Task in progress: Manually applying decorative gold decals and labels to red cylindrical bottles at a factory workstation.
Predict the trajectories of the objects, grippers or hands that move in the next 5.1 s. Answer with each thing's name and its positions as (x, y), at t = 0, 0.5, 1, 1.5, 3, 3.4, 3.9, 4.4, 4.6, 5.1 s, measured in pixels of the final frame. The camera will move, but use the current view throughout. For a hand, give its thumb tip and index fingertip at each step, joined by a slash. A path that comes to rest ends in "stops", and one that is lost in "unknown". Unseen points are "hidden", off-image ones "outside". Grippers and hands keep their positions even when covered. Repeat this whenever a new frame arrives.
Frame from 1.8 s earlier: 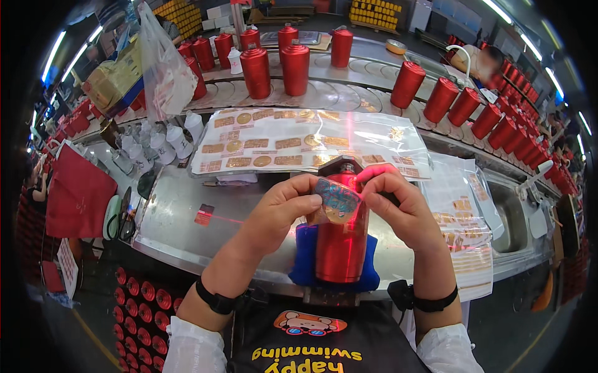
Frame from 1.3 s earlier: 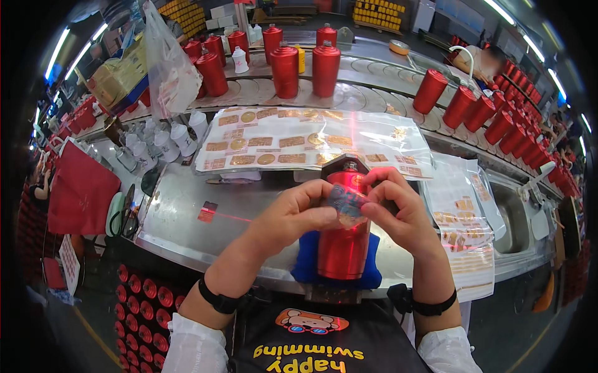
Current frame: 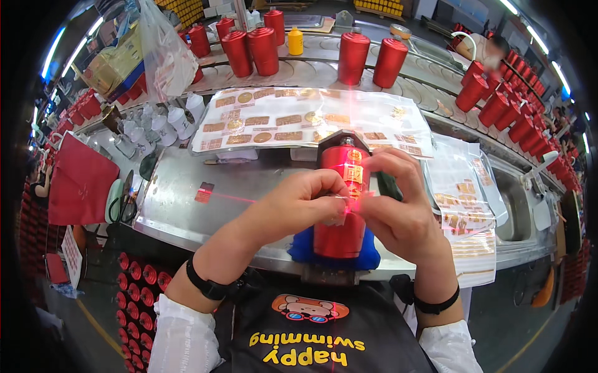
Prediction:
gold decal strip with round medallion: (350, 205) (348, 211) (342, 214) (356, 223) (356, 208) (350, 217) (362, 216) (351, 210) (350, 217) (359, 237)
dark green squeegee card: (388, 186) (385, 200) (400, 201) (395, 225) hidden hidden hidden hidden hidden (408, 208)
left hand: (348, 204)/(347, 206) (344, 211)/(341, 213) (342, 215)/(339, 216) (341, 224)/(340, 223) (376, 190)/(374, 190) (336, 188)/(344, 186) (352, 228)/(362, 204) (341, 234)/(350, 199) (335, 238)/(347, 206) (370, 243)/(383, 207)
right hand: (366, 210)/(361, 203) (361, 220)/(352, 210) (369, 228)/(376, 217) (366, 227)/(371, 224) (357, 225)/(363, 200) (370, 212)/(371, 208) (383, 214)/(392, 208) (382, 221)/(391, 215) (383, 222)/(391, 217) (383, 239)/(392, 235)

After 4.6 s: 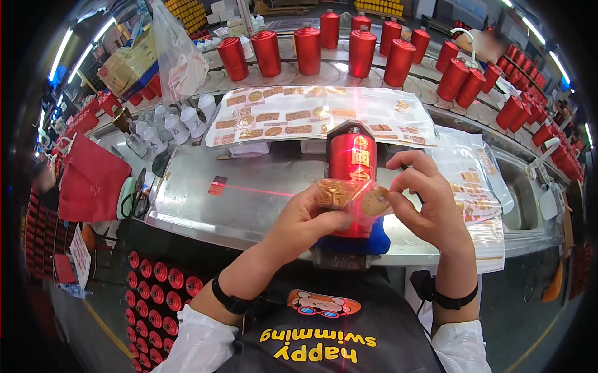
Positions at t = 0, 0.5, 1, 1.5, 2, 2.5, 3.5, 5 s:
gold decal strip with round medallion: (359, 198) (369, 211) (367, 231) (355, 215) stops
dark green squeegee card: hidden (412, 181) (404, 200) (398, 212) (393, 212) stops
left hand: (345, 218)/(356, 188) (379, 215)/(390, 184) (364, 234)/(353, 226) (340, 208)/(334, 209) (337, 202)/(331, 205) (337, 203)/(329, 205) (337, 201)/(326, 205) (339, 208)/(323, 181)
right hand: (391, 201)/(398, 195) (391, 212)/(399, 207) (375, 243)/(385, 231) (374, 215)/(381, 214) (372, 211)/(377, 213) unknown

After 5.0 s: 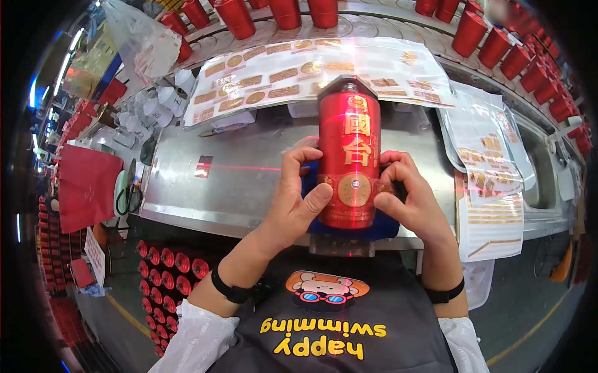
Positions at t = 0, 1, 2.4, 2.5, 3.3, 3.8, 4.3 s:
dark green squeegee card: (399, 190) (399, 192) hidden hidden (398, 189) (385, 161) (406, 181)
left hand: (334, 190)/(316, 153) (343, 207)/(319, 147) (358, 193)/(318, 142) (357, 194)/(319, 141) (352, 190)/(318, 137) (344, 232)/(319, 150) (349, 227)/(311, 148)
right hand: (369, 204)/(385, 187) (366, 215)/(387, 186) (366, 197)/(383, 191) (366, 197)/(383, 191) (375, 188)/(381, 192) (384, 166)/(393, 142) (401, 168)/(404, 158)

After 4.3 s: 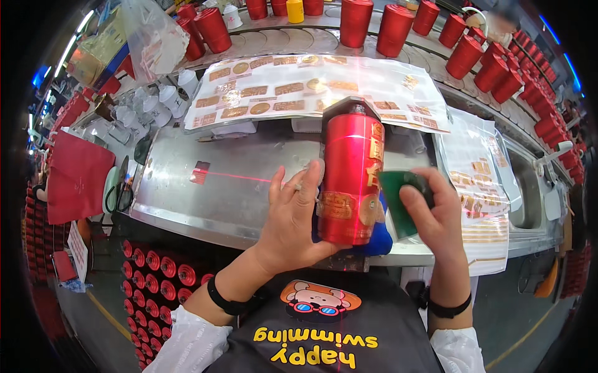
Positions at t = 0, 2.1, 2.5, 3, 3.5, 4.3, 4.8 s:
gold decal strip with round medallion: (363, 208) (348, 207) (347, 206) (345, 206) (350, 204) (359, 207) (365, 207)
dark green squeegee card: (403, 200) hidden hidden hidden hidden (387, 198) (395, 187)
right hand: (399, 188)/(402, 179) (354, 207)/(384, 163) (358, 203)/(384, 163) (361, 199)/(387, 162) (365, 196)/(391, 160) (369, 198)/(392, 161) (393, 192)/(397, 162)

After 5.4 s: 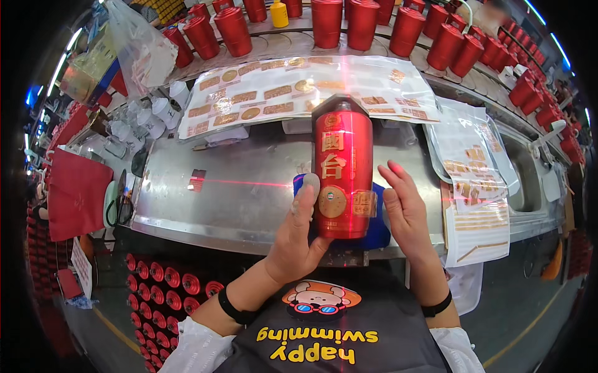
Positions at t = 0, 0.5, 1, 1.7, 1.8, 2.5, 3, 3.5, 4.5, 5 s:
gold decal strip with round medallion: (336, 201) (336, 202) (354, 204) (350, 204) (349, 205) (340, 204) (354, 206) stops
dark green squeegee card: (392, 188) (395, 194) (392, 197) (387, 195) (388, 194) (391, 216) (391, 223) (389, 230) (385, 236) (391, 230)
left hand: (329, 236)/(307, 189) (342, 216)/(307, 156) (352, 199)/(323, 141) (337, 190)/(319, 144) (336, 188)/(321, 146) (348, 246)/(310, 160) (339, 193)/(351, 181) (343, 190)/(355, 182) (344, 190)/(357, 183) (341, 193)/(349, 180)
right hand: (384, 191)/(381, 171) (379, 200)/(377, 185) (371, 203)/(375, 185) (365, 201)/(374, 183) (366, 200)/(375, 182) (390, 204)/(387, 193) (389, 214)/(384, 201) (388, 218)/(385, 206) (384, 223)/(383, 213) (392, 217)/(392, 205)

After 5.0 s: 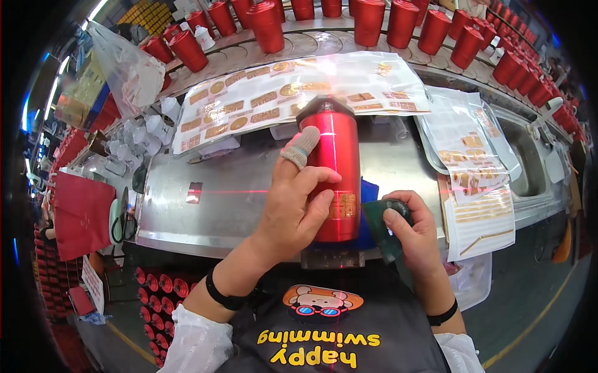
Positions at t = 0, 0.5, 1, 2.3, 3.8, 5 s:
dark green squeegee card: (385, 227) (373, 256) (372, 246) (386, 202) (386, 199) (388, 222)
left hand: (327, 193)/(335, 180) (325, 195)/(338, 186) (327, 195)/(337, 184) (305, 189)/(309, 161) (321, 194)/(303, 157) (353, 230)/(302, 155)
right hand: (384, 213)/(385, 201) (374, 240)/(372, 220) (375, 230)/(374, 211) (359, 196)/(365, 196) (361, 196)/(370, 199) (391, 200)/(390, 195)

